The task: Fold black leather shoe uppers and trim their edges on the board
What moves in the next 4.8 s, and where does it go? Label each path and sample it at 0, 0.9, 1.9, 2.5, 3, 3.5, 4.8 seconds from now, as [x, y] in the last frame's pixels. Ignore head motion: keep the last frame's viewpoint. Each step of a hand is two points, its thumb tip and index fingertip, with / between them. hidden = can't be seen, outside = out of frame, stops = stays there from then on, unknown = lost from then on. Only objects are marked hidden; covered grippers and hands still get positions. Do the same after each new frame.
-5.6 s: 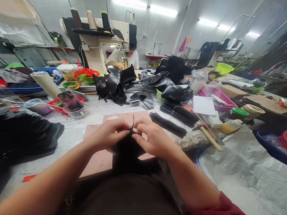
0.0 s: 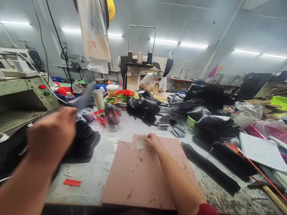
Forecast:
black leather shoe upper: hidden [148, 181] [146, 180] [143, 184] [153, 176] [150, 173] [150, 173]
white reinforcement patch: [141, 143] [169, 167] [166, 163] [160, 164] hidden hidden [171, 153]
white reinforcement patch: [107, 148] [107, 148] [107, 148] [107, 148] [121, 146] [135, 144] [131, 178]
right hand: [147, 138]/[148, 139] [176, 167]/[175, 162] [173, 165]/[171, 165] [158, 170]/[158, 159] [161, 150]/[155, 147] [140, 137]/[140, 139] [135, 167]/[138, 162]

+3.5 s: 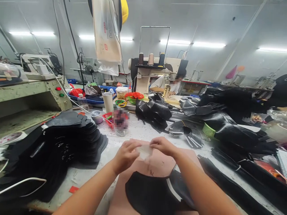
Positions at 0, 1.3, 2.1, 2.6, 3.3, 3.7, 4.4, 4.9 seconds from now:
black leather shoe upper: [164, 191] [164, 191] [166, 188] [167, 189] [169, 189] [168, 188] [165, 166] [164, 151]
white reinforcement patch: hidden [187, 167] [187, 167] [187, 167] [187, 167] [187, 167] [185, 150] [182, 138]
white reinforcement patch: [144, 151] [142, 195] [142, 188] [141, 187] [140, 188] [142, 185] [144, 165] [148, 154]
left hand: [137, 151]/[138, 156] [135, 179]/[135, 182] [132, 180]/[129, 179] [133, 178]/[128, 179] [133, 182]/[139, 179] [132, 186]/[133, 183] [163, 198]/[162, 189] [191, 172]/[184, 171]
right hand: [151, 145]/[151, 147] [147, 184]/[149, 175] [151, 188]/[145, 188] [150, 186]/[145, 186] [144, 191]/[147, 188] [146, 204]/[152, 192] [180, 173]/[181, 164] [233, 176]/[229, 174]

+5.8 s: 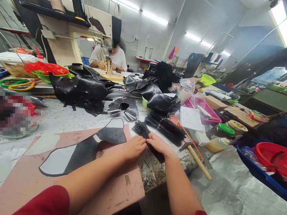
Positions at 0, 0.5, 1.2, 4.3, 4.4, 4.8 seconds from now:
black leather shoe upper: [89, 147] [89, 147] [84, 159] [87, 182] [84, 181] [83, 179]
white reinforcement patch: [58, 160] [58, 160] [51, 163] hidden hidden hidden
black zipper strip: [150, 142] [193, 134] outside outside outside outside
left hand: [144, 149]/[143, 148] [153, 147]/[149, 142] [95, 149]/[98, 150] outside outside outside
right hand: [148, 139]/[149, 141] [194, 135]/[192, 134] [91, 202]/[81, 207] unknown

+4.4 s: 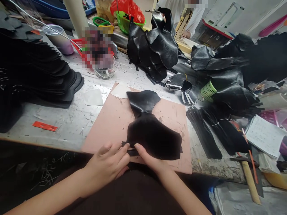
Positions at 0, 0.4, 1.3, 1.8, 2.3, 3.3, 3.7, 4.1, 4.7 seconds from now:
black leather shoe upper: [149, 128] [149, 126] [148, 126] [146, 122] [145, 122] [148, 117] [150, 125] [149, 129] [147, 127]
black zipper strip: [131, 149] [140, 151] [150, 150] [151, 149] [153, 148] [159, 148] [155, 166] [152, 168] [149, 164]
left hand: [127, 162]/[124, 159] [132, 163]/[133, 149] [138, 161]/[141, 147] [138, 158]/[142, 147] [143, 156]/[145, 147] [148, 169]/[148, 155] [158, 161]/[157, 157] [155, 161]/[151, 155] [150, 154]/[147, 145]
right hand: [139, 145]/[139, 143] [147, 145]/[146, 140] [150, 150]/[150, 145] [156, 144]/[157, 135] [156, 140]/[157, 131] [167, 141]/[166, 142] [168, 162]/[163, 154] [163, 167]/[159, 155] [161, 164]/[154, 160]

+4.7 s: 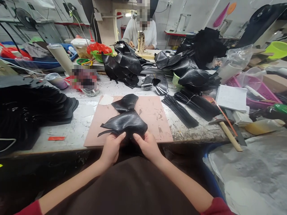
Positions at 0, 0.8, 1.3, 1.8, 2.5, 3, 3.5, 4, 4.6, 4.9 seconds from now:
black leather shoe upper: [126, 118] [127, 118] [127, 118] [127, 117] [127, 118] [126, 118] [127, 118] [126, 118] [128, 118] [134, 117]
black zipper strip: [128, 138] [128, 137] [131, 136] [132, 136] [133, 138] [135, 140] [136, 141] [137, 139] [137, 137] [140, 136]
left hand: [126, 131]/[127, 129] [134, 135]/[132, 131] [135, 134]/[131, 132] [136, 133]/[132, 129] [138, 138]/[136, 134] [138, 136]/[137, 133] [139, 137]/[136, 134] [139, 136]/[136, 132] [138, 132]/[134, 132] [146, 146]/[146, 146]
right hand: [134, 134]/[132, 135] [136, 133]/[135, 137] [137, 133]/[142, 144] [137, 134]/[139, 137] [138, 134]/[139, 138] [143, 136]/[144, 135] [143, 137]/[147, 133] [142, 138]/[145, 130] [139, 134]/[139, 134] [155, 125]/[157, 120]

